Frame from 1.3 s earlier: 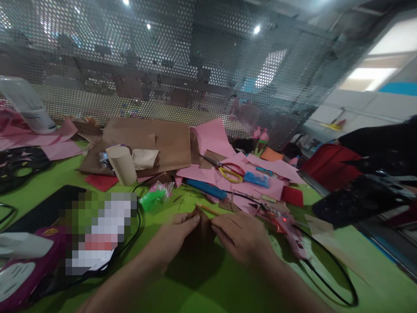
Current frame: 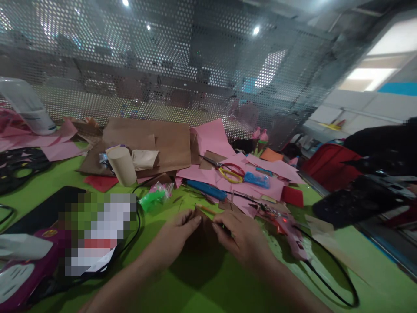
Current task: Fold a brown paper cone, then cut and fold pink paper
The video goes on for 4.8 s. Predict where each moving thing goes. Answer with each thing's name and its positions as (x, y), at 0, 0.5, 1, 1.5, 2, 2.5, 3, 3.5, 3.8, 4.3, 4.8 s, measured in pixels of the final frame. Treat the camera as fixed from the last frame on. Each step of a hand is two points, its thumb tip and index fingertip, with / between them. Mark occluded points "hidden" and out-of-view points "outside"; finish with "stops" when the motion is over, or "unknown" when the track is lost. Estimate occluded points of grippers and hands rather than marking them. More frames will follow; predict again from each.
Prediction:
folded brown paper piece: (204, 231) (205, 230) (203, 237) (202, 239) (202, 240) (202, 238) stops
left hand: (206, 217)/(206, 223) (203, 211)/(202, 213) (203, 215)/(202, 220) (202, 219)/(203, 222) (201, 218)/(203, 222) (202, 218)/(206, 218) (201, 218)/(209, 218) (200, 223)/(210, 225) (202, 222)/(212, 221) (202, 219)/(209, 220) (201, 218)/(208, 219)
right hand: (217, 223)/(214, 228) (218, 222)/(218, 232) (208, 218)/(208, 211) (206, 212)/(206, 217) (208, 213)/(205, 216) (209, 215)/(205, 214) (208, 216)/(204, 216) (212, 219)/(208, 223) (214, 219)/(211, 225) (214, 216)/(210, 220) (210, 216)/(207, 219)

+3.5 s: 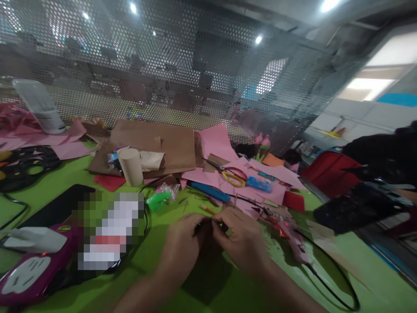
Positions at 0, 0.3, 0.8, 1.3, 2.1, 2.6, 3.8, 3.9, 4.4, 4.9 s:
left hand: (206, 224)/(216, 226) (208, 224)/(217, 223) (208, 220)/(215, 221) (207, 219)/(214, 220) (206, 221)/(214, 222) (206, 219)/(214, 221) (204, 214)/(207, 216) (203, 213)/(206, 216) (204, 212)/(205, 216) (205, 215)/(208, 220)
right hand: (218, 221)/(214, 224) (220, 221)/(217, 226) (220, 218)/(216, 222) (216, 218)/(213, 220) (218, 218)/(214, 221) (218, 217)/(215, 220) (221, 214)/(219, 217) (221, 213)/(219, 217) (216, 216)/(212, 213) (214, 218)/(212, 221)

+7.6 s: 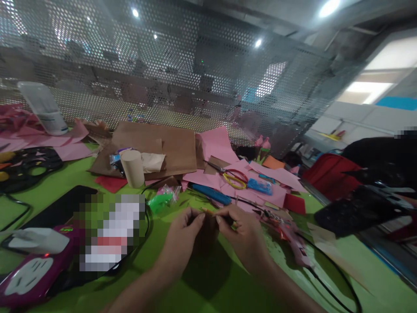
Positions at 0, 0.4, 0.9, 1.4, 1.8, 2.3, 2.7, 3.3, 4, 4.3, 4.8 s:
folded brown paper piece: (208, 231) (208, 231) (207, 230) (208, 229) (208, 229) (207, 228) (208, 231) (209, 232) (206, 226) (208, 224) (210, 222)
left hand: (209, 214)/(205, 222) (207, 213)/(204, 220) (205, 211)/(203, 219) (202, 210)/(201, 219) (201, 210)/(200, 218) (199, 210)/(199, 216) (208, 215)/(204, 216) (212, 216)/(210, 224) (210, 211)/(207, 218) (210, 214)/(211, 218) (211, 218)/(217, 218)
right hand: (221, 215)/(215, 220) (222, 215)/(217, 219) (224, 215)/(220, 218) (227, 213)/(222, 216) (228, 212)/(224, 214) (227, 212)/(223, 214) (211, 222)/(215, 217) (217, 217)/(215, 219) (219, 218)/(216, 221) (218, 216)/(214, 216) (220, 216)/(217, 220)

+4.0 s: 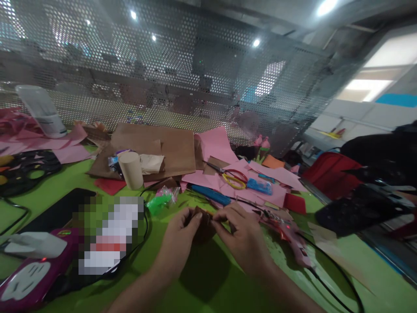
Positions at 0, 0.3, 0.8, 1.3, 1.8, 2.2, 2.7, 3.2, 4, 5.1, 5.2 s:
folded brown paper piece: (205, 228) (207, 225) (209, 223) (210, 224) (210, 237) (209, 237) (204, 219) (198, 213) (201, 215) (207, 226) (206, 225)
left hand: (208, 212)/(205, 219) (209, 216)/(210, 219) (210, 220)/(216, 220) (211, 219)/(213, 222) (212, 223)/(210, 216) (207, 226)/(206, 213) (208, 213)/(197, 202) (215, 220)/(211, 214) (213, 218)/(214, 210) (206, 229)/(213, 225) (208, 227)/(213, 225)
right hand: (217, 219)/(215, 222) (217, 217)/(213, 217) (219, 217)/(216, 221) (222, 217)/(218, 223) (223, 213)/(222, 219) (226, 210)/(221, 206) (218, 214)/(218, 216) (215, 214)/(217, 218) (219, 219)/(215, 220) (216, 225)/(220, 236) (219, 226)/(221, 235)

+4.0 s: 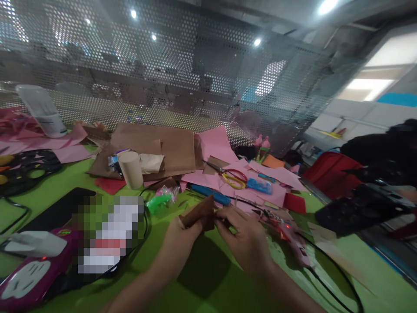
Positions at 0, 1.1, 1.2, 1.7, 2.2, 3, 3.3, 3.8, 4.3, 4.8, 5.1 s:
folded brown paper piece: (201, 215) (206, 225) (206, 225) (204, 218) (203, 218) (203, 217) (203, 217) (202, 216) (208, 226) (205, 236) (205, 236)
left hand: (212, 218)/(213, 210) (205, 228)/(213, 224) (207, 227)/(213, 224) (212, 223)/(213, 226) (212, 225)/(214, 221) (211, 226)/(211, 218) (211, 225)/(212, 220) (211, 225)/(214, 224) (212, 225)/(211, 216) (208, 217)/(205, 225) (209, 215)/(205, 224)
right hand: (218, 218)/(214, 220) (215, 225)/(220, 235) (218, 225)/(221, 235) (223, 223)/(225, 232) (224, 222)/(224, 228) (227, 218)/(223, 222) (227, 215)/(224, 220) (221, 211)/(218, 215) (218, 228)/(212, 226) (218, 221)/(215, 225) (216, 223)/(210, 223)

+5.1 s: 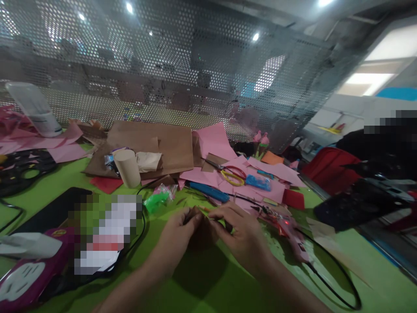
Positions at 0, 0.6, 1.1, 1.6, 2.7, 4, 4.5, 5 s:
left hand: (207, 213)/(203, 221) (210, 216)/(206, 224) (210, 220)/(214, 224) (208, 220)/(213, 225) (208, 216)/(205, 222) (209, 220)/(200, 229) stops

